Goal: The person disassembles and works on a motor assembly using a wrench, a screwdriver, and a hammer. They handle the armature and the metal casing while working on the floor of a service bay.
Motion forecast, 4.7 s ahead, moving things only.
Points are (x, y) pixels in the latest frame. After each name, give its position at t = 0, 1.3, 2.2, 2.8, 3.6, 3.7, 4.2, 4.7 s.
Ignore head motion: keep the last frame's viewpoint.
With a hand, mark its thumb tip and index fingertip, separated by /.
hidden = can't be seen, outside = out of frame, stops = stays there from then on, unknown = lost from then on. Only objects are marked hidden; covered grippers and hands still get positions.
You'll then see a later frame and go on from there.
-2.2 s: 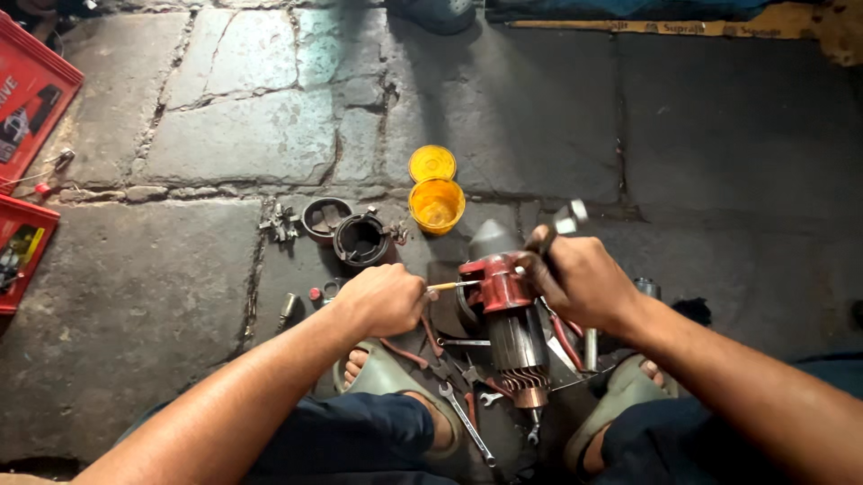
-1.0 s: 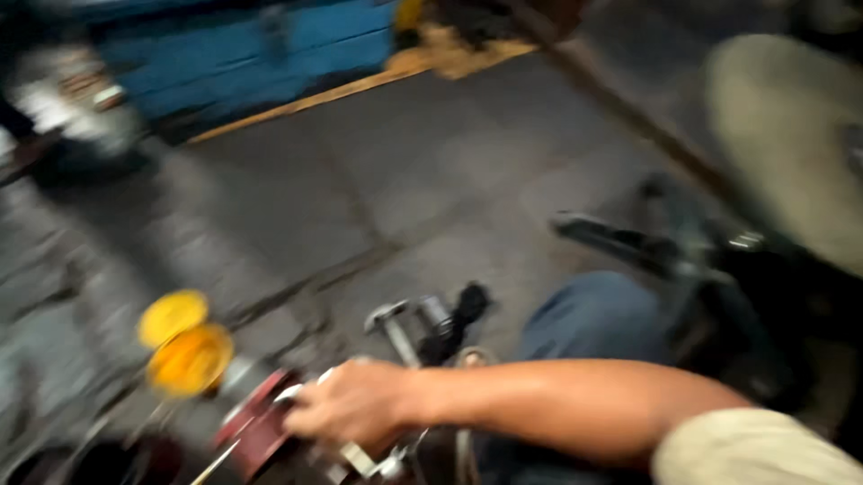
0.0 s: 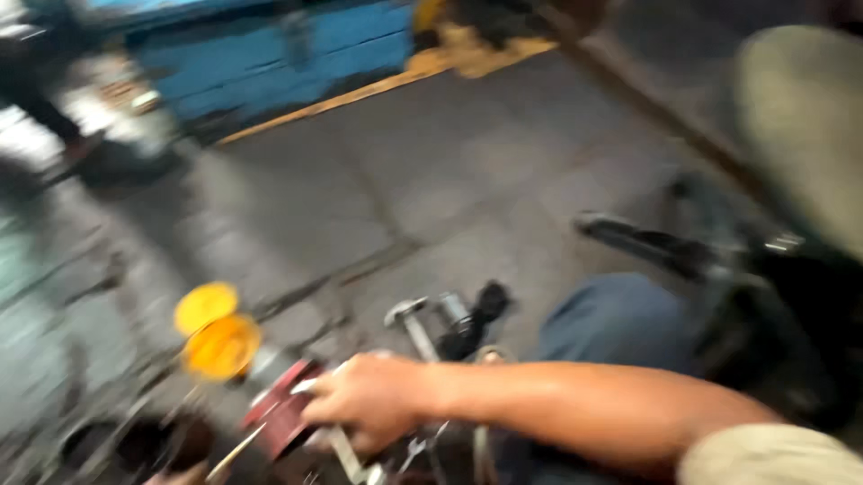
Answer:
yellow-shafted flat screwdriver: hidden (245, 453) (222, 439) outside (300, 449) (294, 439) (231, 416) (266, 411)
long offset ring wrench: (337, 438) (292, 325) hidden hidden (377, 419) (393, 430) (414, 457) (496, 399)
right hand: (332, 451)/(325, 426) (284, 339)/(298, 341) (431, 289)/(431, 286) (466, 373)/(468, 380) (368, 428)/(353, 417) (381, 433)/(361, 401) (413, 458)/(393, 428) (445, 479)/(450, 445)

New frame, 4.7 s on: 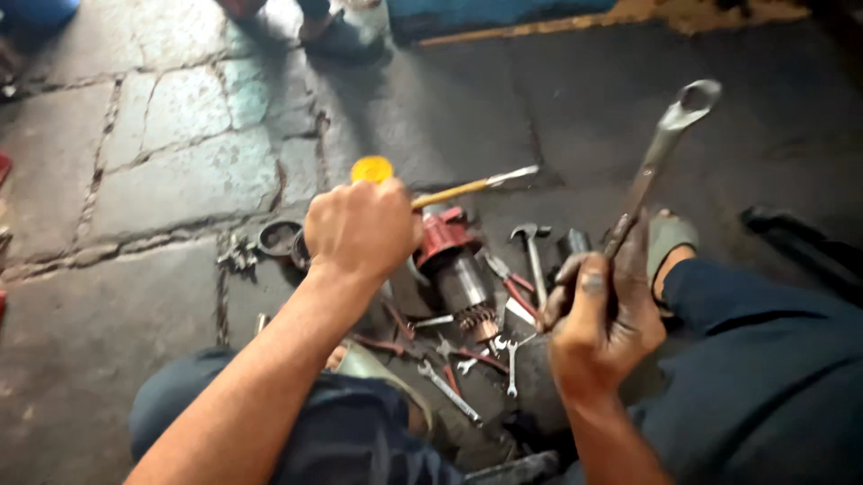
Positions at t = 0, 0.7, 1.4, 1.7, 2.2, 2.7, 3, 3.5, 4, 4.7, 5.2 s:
yellow-shafted flat screwdriver: (434, 198) (434, 207) (394, 218) (378, 231) (406, 180) (448, 192) (352, 210) (354, 245) (359, 268) (378, 288) (377, 277)
long offset ring wrench: (631, 213) (483, 234) (551, 234) (526, 247) (474, 238) (527, 208) (574, 231) (569, 233) (564, 246) (548, 263) (549, 259)
left hand: (400, 212)/(389, 213) (403, 209)/(395, 216) (382, 207)/(363, 226) (358, 245)/(356, 236) (397, 219)/(404, 208) (455, 210)/(422, 179) (365, 231)/(326, 222) (347, 262)/(334, 260) (360, 295)/(362, 278) (364, 298)/(375, 304) (364, 293)/(363, 289)
right hand: (562, 267)/(578, 237) (514, 267)/(507, 231) (545, 250)/(535, 234) (513, 266)/(515, 252) (483, 245)/(472, 229) (514, 237)/(511, 236) (547, 222)/(558, 246) (534, 238)/(539, 242) (540, 258)/(542, 258) (540, 274)/(534, 265) (539, 284)/(536, 273)

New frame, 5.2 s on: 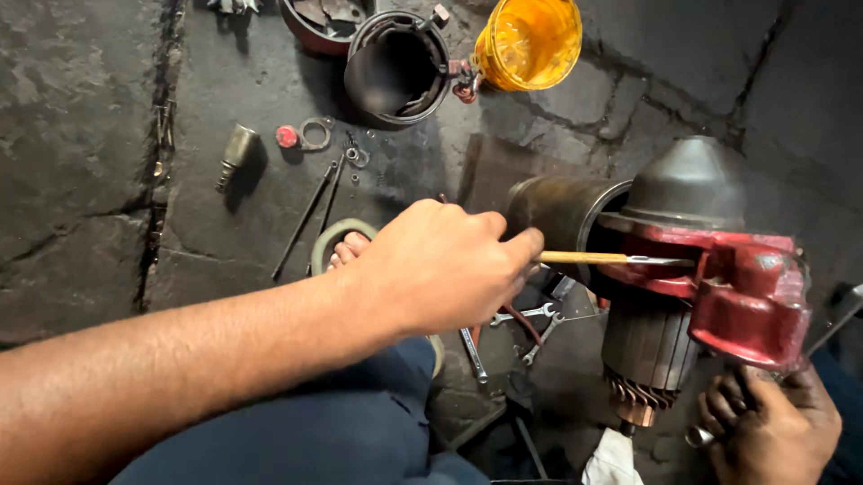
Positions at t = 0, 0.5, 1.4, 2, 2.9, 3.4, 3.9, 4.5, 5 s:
yellow-shafted flat screwdriver: (556, 257) (571, 262) (639, 293) (577, 239) (582, 241) (599, 258) (586, 246) (581, 244) (578, 241)
long offset ring wrench: (804, 356) (814, 314) hidden outside outside outside outside (837, 473) (828, 460)
left hand: (518, 275)/(508, 254) (527, 273)/(519, 246) (640, 320)/(539, 287) (575, 242)/(490, 223) (581, 237)/(506, 226) (597, 251)/(520, 238) (588, 238)/(512, 222) (584, 237)/(511, 221) (579, 233)/(506, 219)
right hand: (747, 367)/(756, 352) (736, 359)/(737, 350) unknown

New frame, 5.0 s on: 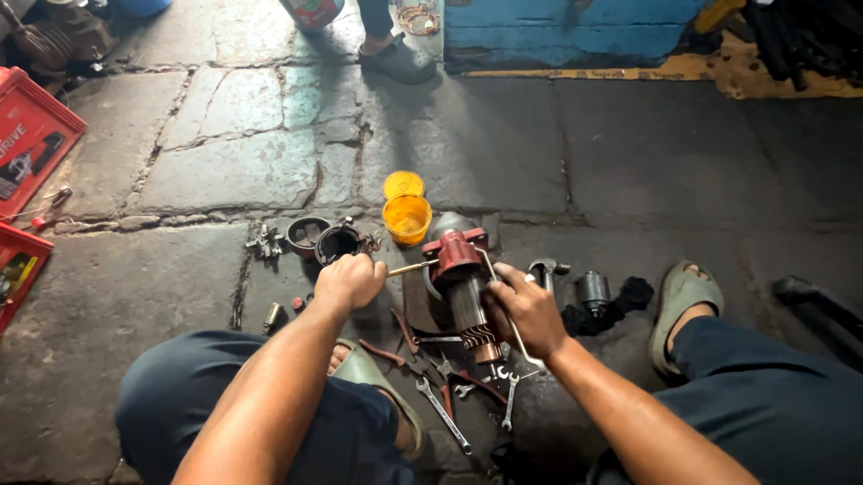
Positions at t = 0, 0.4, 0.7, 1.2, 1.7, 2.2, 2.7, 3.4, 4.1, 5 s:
long offset ring wrench: (506, 306) (502, 309) (499, 306) (495, 280) (463, 204) (451, 179) (525, 261) (504, 301) (503, 309) (489, 282)
right hand: (488, 302)/(489, 287) (489, 308)/(488, 288) (486, 302)/(489, 286) (479, 271)/(481, 268) (438, 194)/(459, 210) (444, 193)/(460, 200) (502, 246)/(500, 239) (492, 286)/(490, 255) (487, 301)/(491, 282) (468, 286)/(478, 283)

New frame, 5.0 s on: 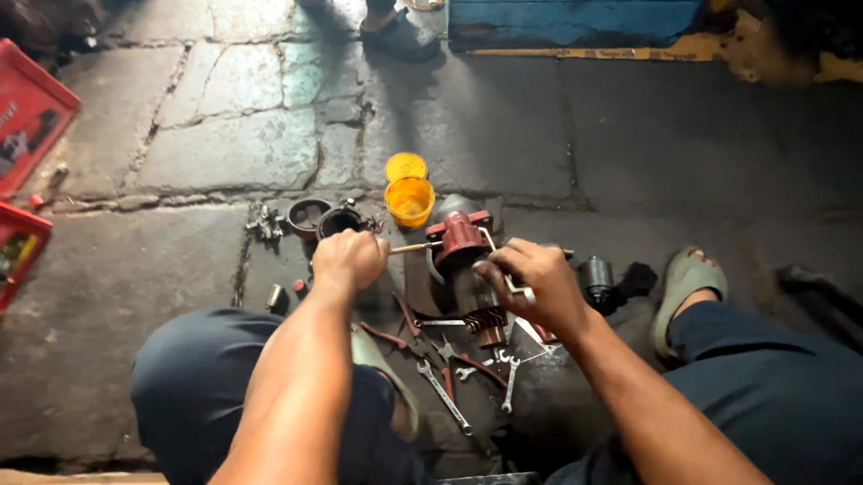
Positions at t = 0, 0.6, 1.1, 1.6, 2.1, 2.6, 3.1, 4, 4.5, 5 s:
long offset ring wrench: (502, 264) (476, 154) (494, 169) (520, 237) (497, 289) (492, 233) (471, 150) (508, 255) (494, 291) (485, 229)
right hand: (480, 267)/(490, 264) (456, 160)/(477, 172) (471, 175)/(487, 192) (500, 225)/(492, 225) (487, 289)/(493, 269) (466, 234)/(480, 226) (453, 165)/(465, 163) (498, 256)/(499, 251) (491, 307)/(496, 295) (472, 230)/(478, 224)

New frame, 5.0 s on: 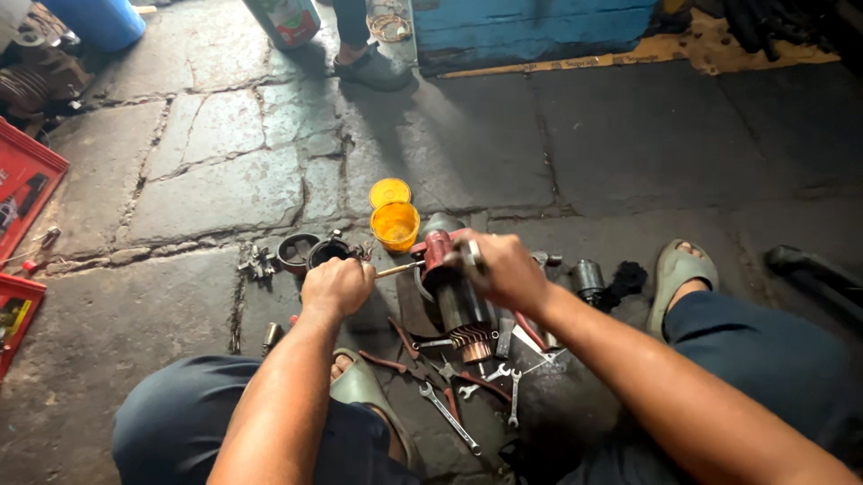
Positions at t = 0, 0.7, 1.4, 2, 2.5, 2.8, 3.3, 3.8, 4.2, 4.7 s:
long offset ring wrench: (465, 253) (487, 178) (479, 231) (477, 235) (479, 233) (483, 237) (478, 233) (480, 231) (475, 235) (485, 232)
right hand: (453, 256)/(458, 249) (480, 187)/(490, 193) (461, 247)/(468, 254) (459, 244)/(464, 255) (461, 241)/(466, 248) (465, 245)/(473, 245) (459, 240)/(468, 252) (460, 241)/(466, 248) (460, 244)/(468, 259) (465, 246)/(472, 254)

